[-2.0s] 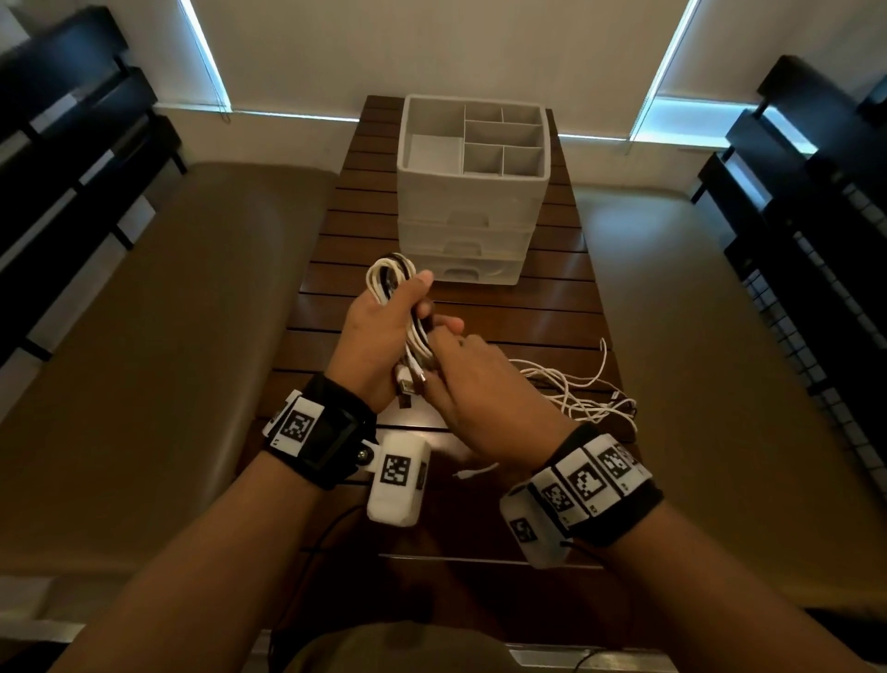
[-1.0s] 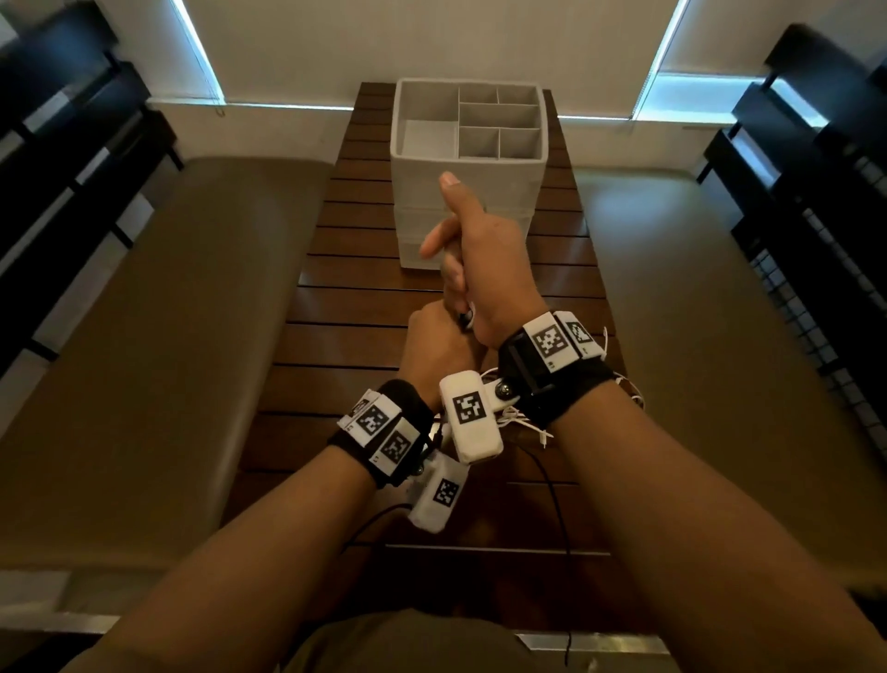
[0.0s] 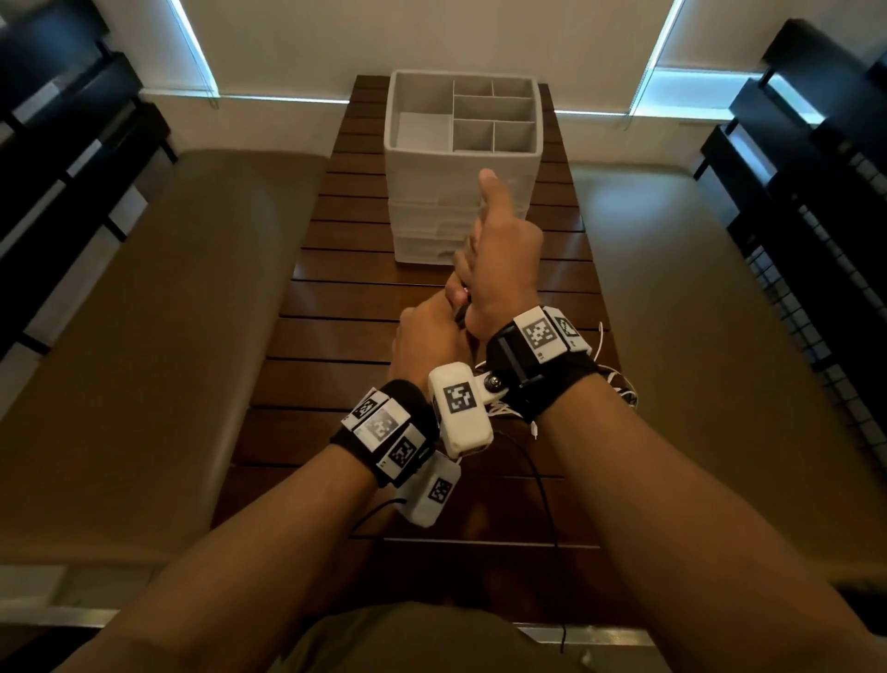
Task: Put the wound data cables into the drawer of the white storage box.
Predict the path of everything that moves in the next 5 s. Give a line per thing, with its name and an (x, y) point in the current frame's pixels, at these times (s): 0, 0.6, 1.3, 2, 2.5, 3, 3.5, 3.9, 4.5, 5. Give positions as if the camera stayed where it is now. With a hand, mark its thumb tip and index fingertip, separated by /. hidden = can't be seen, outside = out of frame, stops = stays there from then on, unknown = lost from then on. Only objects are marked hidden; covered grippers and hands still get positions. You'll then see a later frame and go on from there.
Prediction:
bundle of white and black data cables: (456, 333) (431, 325) (406, 304) (339, 255) (431, 322) (442, 328) (423, 305) (439, 297) (460, 319) (473, 311)
left hand: (464, 311)/(467, 328) (454, 293)/(464, 303) (443, 257)/(423, 281) (379, 179)/(336, 221) (477, 269)/(450, 311) (492, 333)/(489, 317) (473, 285)/(467, 303) (468, 264)/(489, 264) (502, 282)/(505, 296) (522, 267)/(520, 275)
right hand: (483, 181)/(484, 243) (433, 273)/(413, 276) (415, 326)/(418, 306) (444, 354)/(459, 362) (450, 362)/(430, 342) (465, 336)/(463, 329) (488, 321)/(489, 313) (504, 245)/(491, 280) (504, 253)/(488, 275) (509, 274)/(487, 278)

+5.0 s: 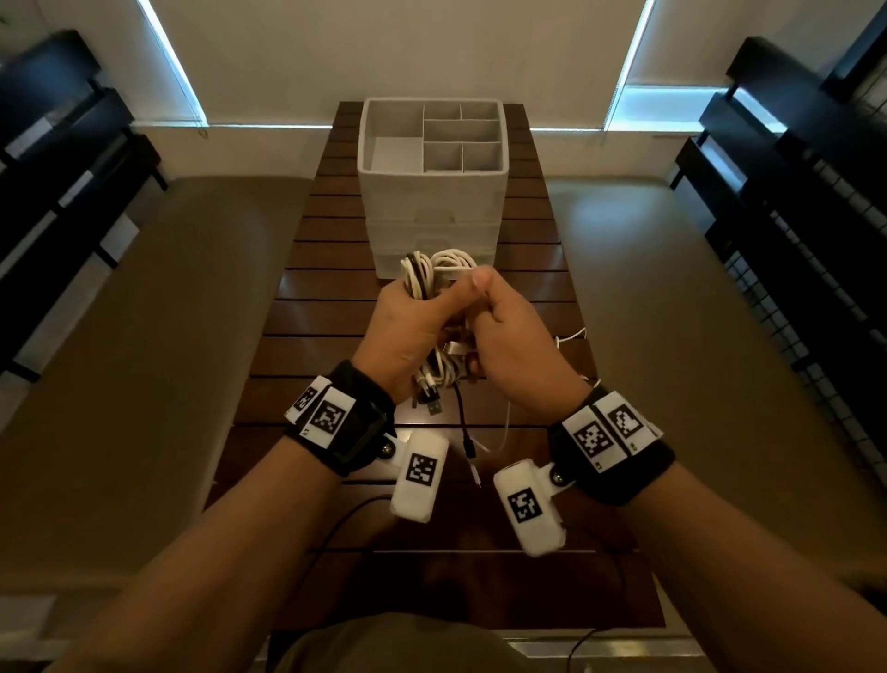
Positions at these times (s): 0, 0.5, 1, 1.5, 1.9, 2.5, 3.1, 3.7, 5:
bundle of white and black data cables: (435, 322) (428, 328) (428, 320) (430, 312) (427, 300) (468, 323) (490, 360) (486, 282) (447, 319)
left hand: (477, 279)/(479, 287) (464, 275)/(464, 291) (457, 271)/(449, 288) (461, 265)/(463, 274) (436, 251)/(432, 276) (504, 291)/(488, 295) (501, 328)/(500, 346) (537, 237)/(521, 261) (473, 310)/(477, 295)
right hand: (468, 286)/(449, 291) (443, 307)/(435, 290) (440, 316)/(438, 303) (452, 302)/(445, 315) (454, 353)/(473, 331) (533, 272)/(529, 239) (488, 220)/(490, 290) (542, 376)/(553, 383) (428, 192)/(407, 240)

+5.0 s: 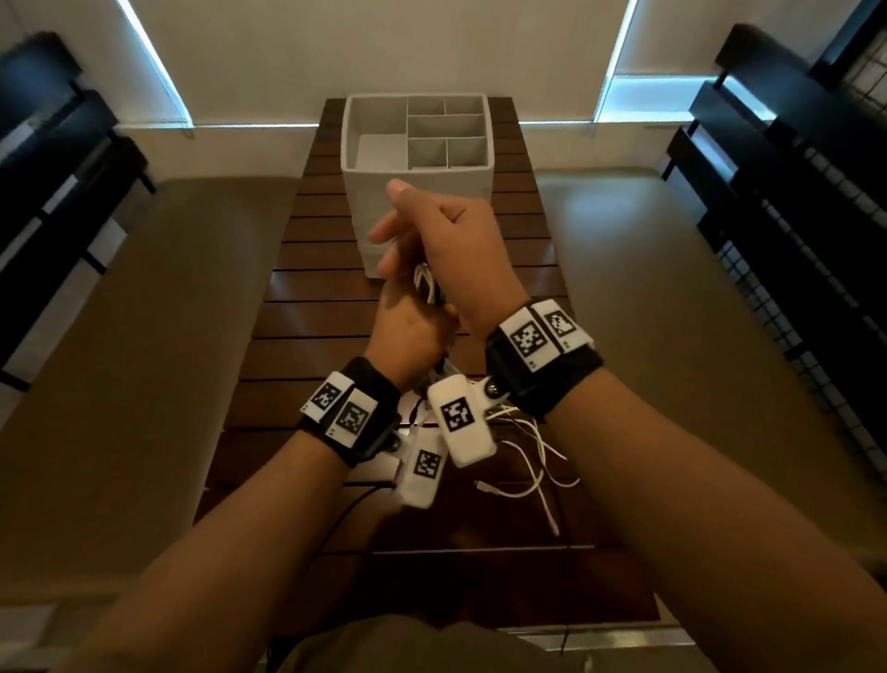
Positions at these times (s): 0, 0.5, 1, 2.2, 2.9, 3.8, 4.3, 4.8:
bundle of white and black data cables: (430, 319) (424, 347) (388, 300) (299, 285) (398, 307) (403, 304) (382, 320) (380, 301)
left hand: (458, 310)/(461, 294) (438, 305)/(443, 298) (433, 257)/(410, 282) (335, 232)/(301, 256) (438, 272)/(415, 305) (439, 269)/(432, 284) (425, 315)/(427, 304) (413, 256)/(414, 276)
right hand: (405, 191)/(386, 240) (401, 186)/(405, 236) (372, 337)/(361, 302) (450, 353)/(462, 369) (502, 312)/(522, 326) (411, 294)/(443, 299) (421, 298)/(422, 296) (411, 240)/(401, 266)

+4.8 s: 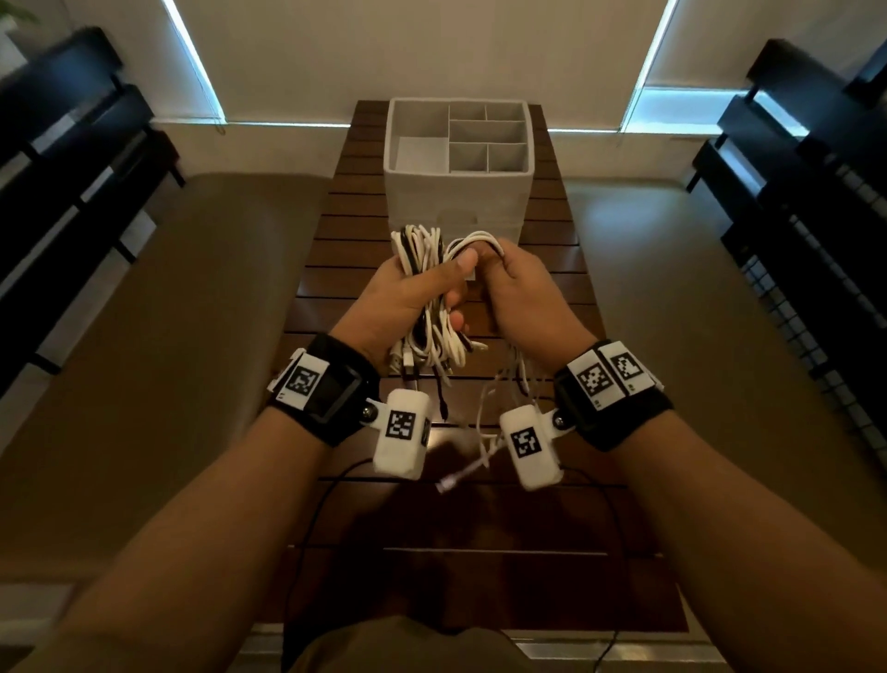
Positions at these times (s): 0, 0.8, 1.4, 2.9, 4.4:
bundle of white and black data cables: (432, 300) (440, 296) (441, 305) (446, 299) (436, 278)
left hand: (469, 257)/(468, 277) (475, 275)/(466, 255) (465, 279)/(469, 265) (477, 274)/(476, 274) (475, 245)/(449, 264)
right hand: (467, 241)/(453, 267) (477, 245)/(440, 249) (462, 238)/(438, 225) (457, 257)/(478, 234) (417, 360)/(424, 331)

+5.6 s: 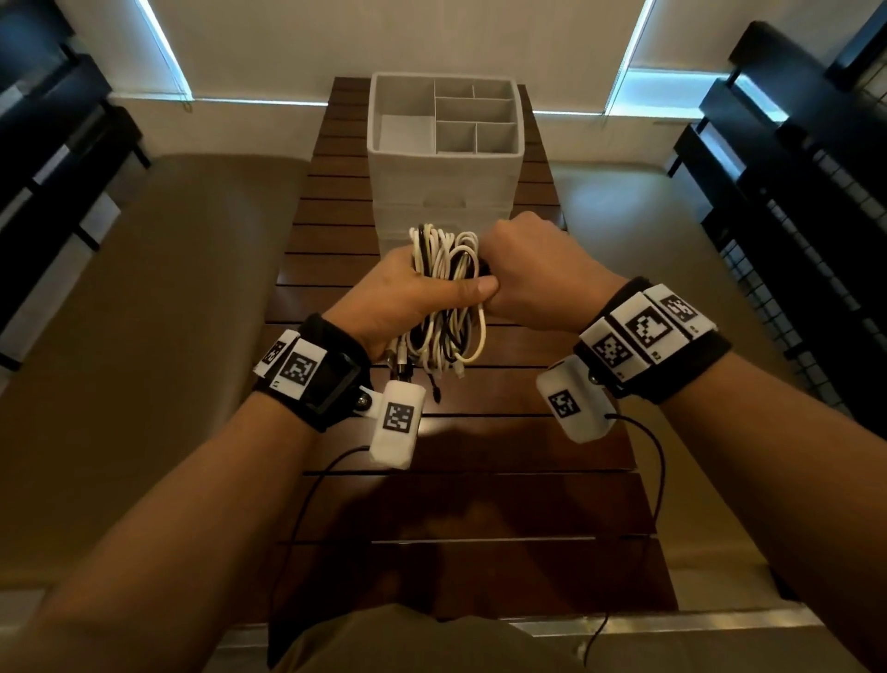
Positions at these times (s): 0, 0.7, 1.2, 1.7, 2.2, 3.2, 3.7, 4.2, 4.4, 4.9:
bundle of white and black data cables: (445, 298) (405, 296) (422, 289) (425, 292) (414, 310) (451, 303) (451, 331) (437, 293) (423, 282) (447, 281)
left hand: (485, 286)/(487, 273) (437, 289)/(445, 269) (463, 249)/(457, 262) (461, 257)/(464, 250) (452, 283)/(453, 279) (488, 316)/(491, 288) (492, 328)/(487, 315) (474, 288)/(460, 283) (465, 265)/(466, 249) (498, 271)/(484, 254)
right hand: (478, 286)/(497, 290) (481, 287)/(476, 277) (472, 248)/(465, 273) (445, 274)/(442, 244) (428, 307)/(432, 285) (454, 163)/(410, 226) (431, 191)/(428, 262) (478, 151)/(462, 184) (426, 286)/(446, 237) (428, 352)/(415, 347)

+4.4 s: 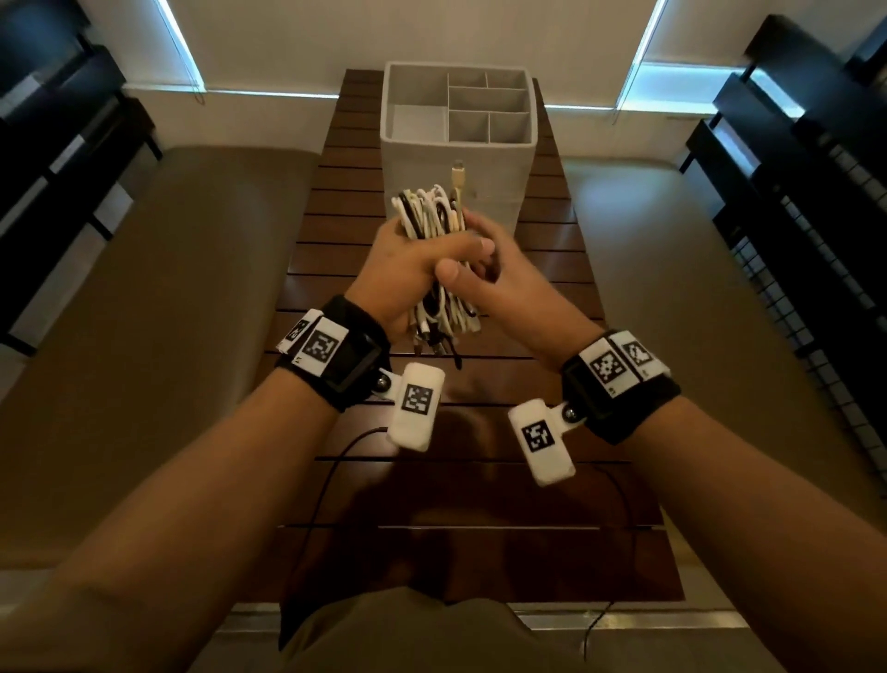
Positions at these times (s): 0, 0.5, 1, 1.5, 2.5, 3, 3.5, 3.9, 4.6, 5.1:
bundle of white and black data cables: (437, 266) (462, 264) (457, 278) (424, 283) (442, 304) (445, 295) (439, 304) (468, 335) (440, 282) (459, 293)
left hand: (479, 250)/(480, 233) (513, 254)/(499, 237) (503, 263)/(491, 269) (469, 261)/(452, 267) (484, 283)/(478, 284) (485, 265)/(478, 274) (479, 282)/(474, 286) (508, 332)/(510, 300) (480, 263)/(479, 264) (498, 275)/(485, 284)
right hand: (440, 269)/(460, 223) (442, 333)/(428, 329) (431, 344)/(439, 364) (492, 358)/(486, 364) (463, 315)/(488, 313) (428, 308)/(428, 279) (439, 297)/(438, 280) (432, 188)/(422, 262) (457, 269)/(467, 252) (437, 350)/(428, 364)

